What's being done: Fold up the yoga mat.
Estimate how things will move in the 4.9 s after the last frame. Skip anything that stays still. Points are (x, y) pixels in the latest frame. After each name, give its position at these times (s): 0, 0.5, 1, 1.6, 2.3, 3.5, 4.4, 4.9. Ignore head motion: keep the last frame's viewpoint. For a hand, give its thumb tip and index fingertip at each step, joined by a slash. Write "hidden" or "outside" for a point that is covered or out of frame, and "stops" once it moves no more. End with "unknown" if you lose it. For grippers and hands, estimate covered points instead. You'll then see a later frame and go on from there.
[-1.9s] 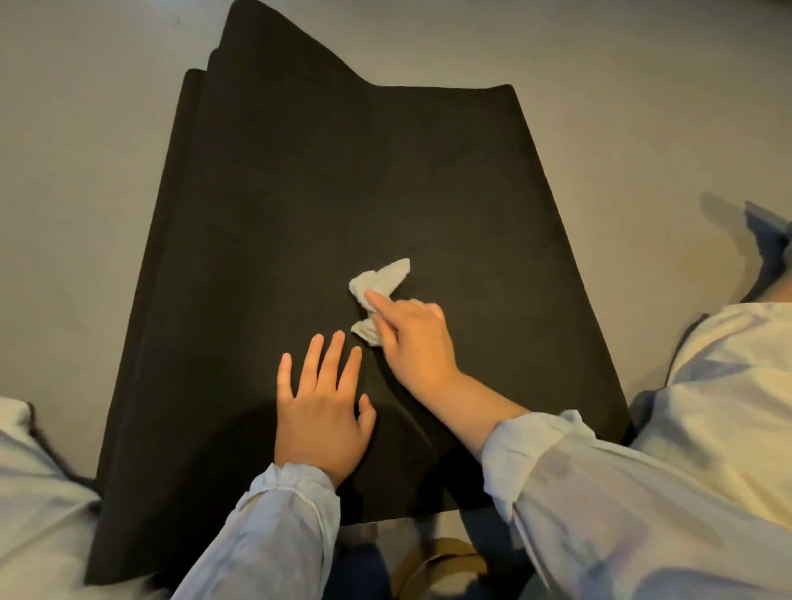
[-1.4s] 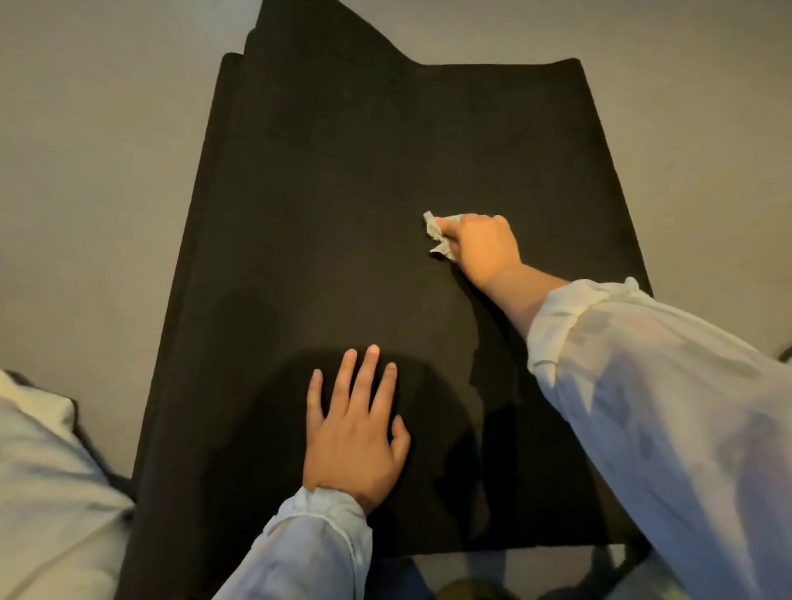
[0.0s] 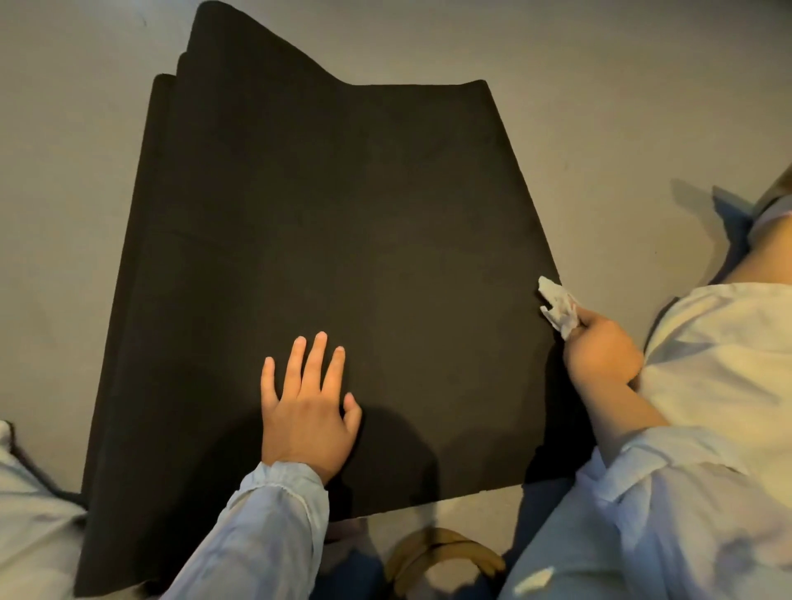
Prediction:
black and pink yoga mat: (328, 285) (328, 285) (328, 285) (328, 285) (328, 285) (328, 285) (376, 297) (390, 252)
crumpled white wet wipe: (558, 306) (371, 356) (567, 328) (300, 377) hidden hidden hidden hidden
left hand: (344, 394)/(329, 360) (341, 394)/(329, 357) (344, 391)/(334, 351) (331, 432)/(283, 336) unknown
right hand: (576, 311)/(573, 304) (390, 391)/(369, 370) (587, 346)/(585, 338) (326, 366)/(304, 352) unknown

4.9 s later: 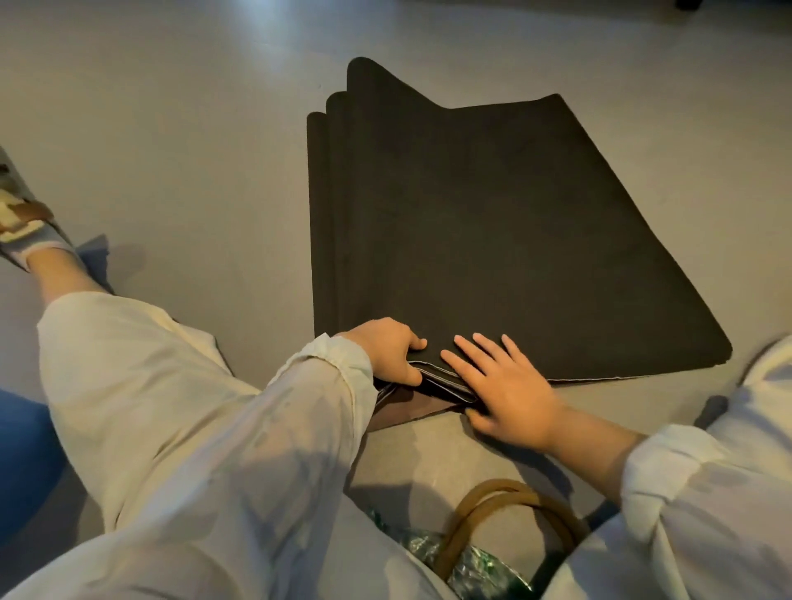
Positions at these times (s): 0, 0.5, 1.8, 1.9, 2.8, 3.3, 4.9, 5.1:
black and pink yoga mat: (495, 247) (491, 247) (490, 244) (490, 245) (491, 247) (479, 245) hidden outside
left hand: (424, 370)/(429, 334) (420, 372)/(426, 344) (403, 373)/(407, 355) (402, 374)/(409, 355) (437, 406)/(408, 341) (396, 340)/(397, 265) unknown
right hand: (465, 413)/(442, 345) (457, 414)/(429, 341) (492, 435)/(450, 353) (490, 433)/(446, 354) (457, 367)/(433, 345) (450, 319)/(425, 285) unknown

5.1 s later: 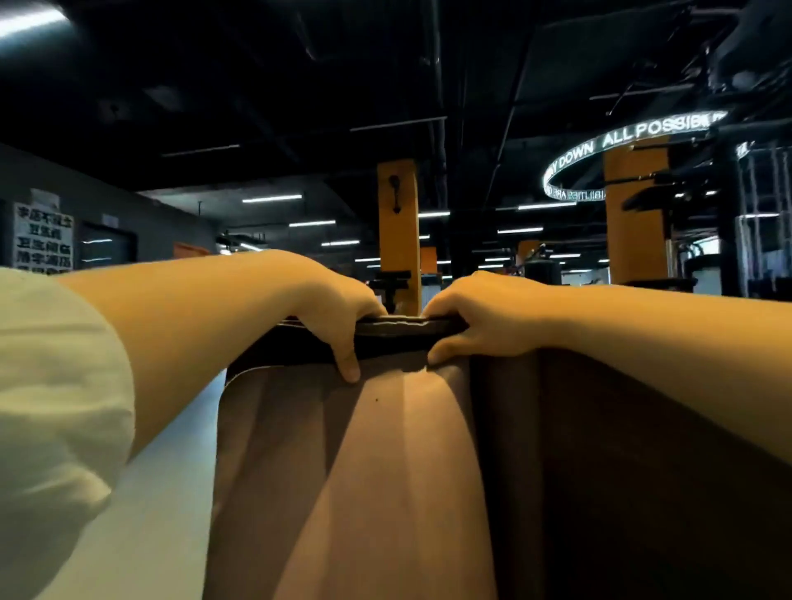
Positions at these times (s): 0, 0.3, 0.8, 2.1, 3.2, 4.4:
black and pink yoga mat: (445, 464) (441, 574) outside outside outside outside
left hand: (351, 378)/(375, 346) (403, 429)/(419, 381) outside outside outside outside
right hand: (425, 361)/(421, 338) (436, 407)/(420, 371) outside outside outside outside

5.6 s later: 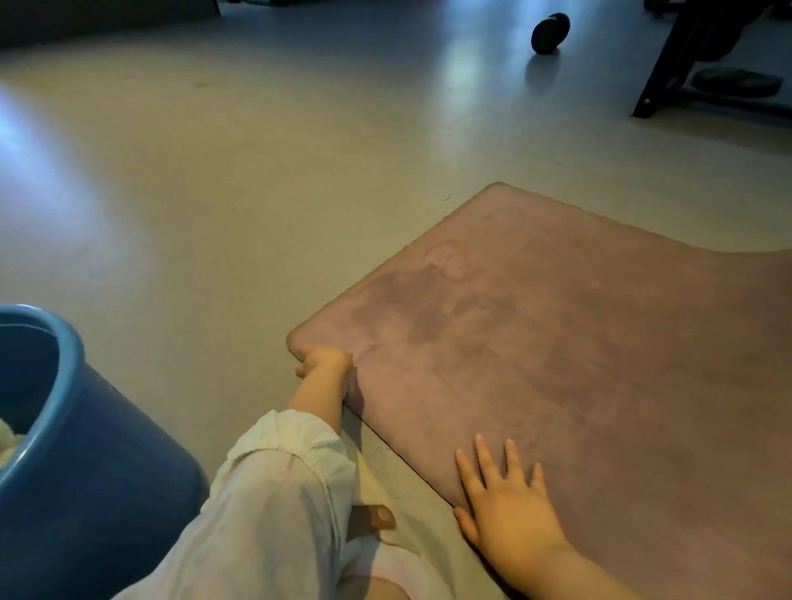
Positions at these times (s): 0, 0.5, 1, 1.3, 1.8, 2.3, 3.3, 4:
black and pink yoga mat: (582, 384) (571, 363) (557, 344) (587, 368) (667, 425) (760, 473) (775, 476) outside
left hand: (340, 339)/(320, 342) (318, 278)/(319, 262) (266, 321)/(241, 283) (429, 371)/(417, 317) (672, 576)/(683, 455) outside/(682, 489) outside outside
right hand: (455, 500)/(457, 470) (447, 434)/(416, 386) (373, 415)/(379, 387) (437, 409)/(437, 372) (671, 520)/(717, 466) outside outside outside

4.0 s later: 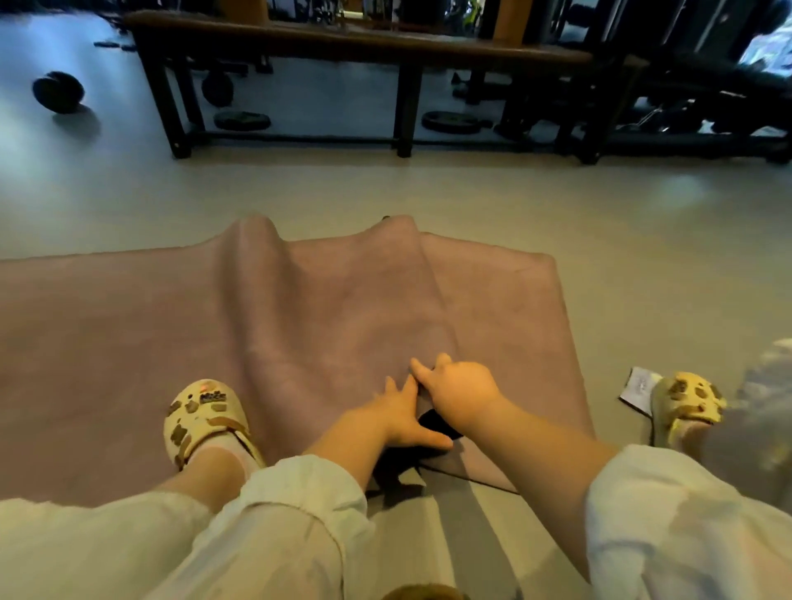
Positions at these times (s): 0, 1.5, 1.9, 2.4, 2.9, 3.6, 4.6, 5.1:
black and pink yoga mat: (297, 346) (355, 339) (338, 345) (472, 322) (472, 322) (472, 322) (506, 310) (462, 321)
pack of wet wipes: (643, 391) (643, 391) (643, 391) (643, 391) (643, 391) hidden (777, 467) (779, 436)
left hand: (449, 443)/(413, 365) (488, 436)/(462, 358) (477, 461)/(467, 408) (443, 314)/(420, 273) (503, 227)/(507, 193) (552, 308)/(561, 288) (625, 385)/(631, 374) (563, 365)/(557, 330)
right hand: (431, 381)/(412, 345) (613, 306)/(603, 296) (587, 302)/(586, 286) (466, 291)/(462, 270) (579, 225)/(568, 210) (599, 350)/(598, 335) (759, 410)/(755, 402) (592, 351)/(597, 354)

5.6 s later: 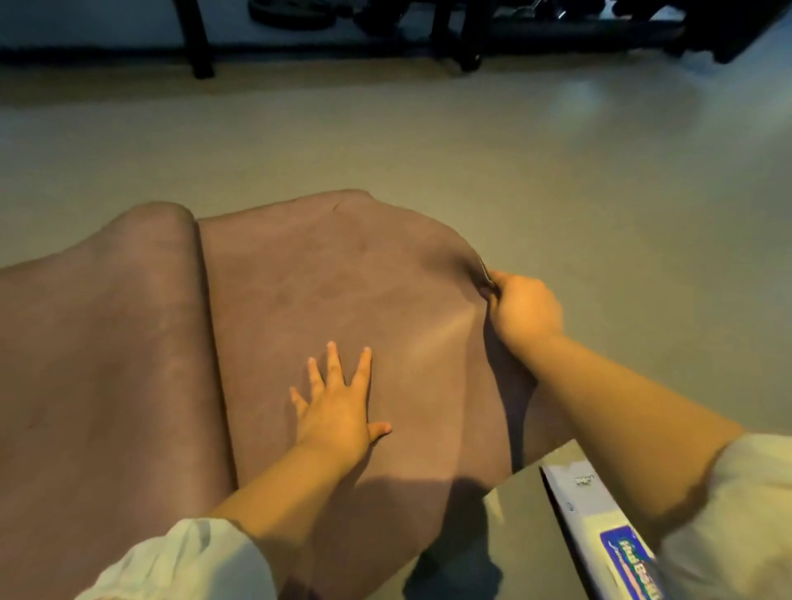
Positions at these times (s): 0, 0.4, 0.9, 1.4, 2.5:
black and pink yoga mat: (247, 384) (361, 336) (372, 340) (378, 334) (378, 334)
left hand: (390, 418)/(364, 342) (432, 404)/(403, 340) (446, 420)/(418, 367) (450, 426)/(429, 370) (129, 548)/(123, 476)
right hand: (487, 285)/(479, 277) (689, 246)/(684, 246) (572, 307)/(579, 278) (560, 372)/(560, 334) (297, 459)/(307, 417)

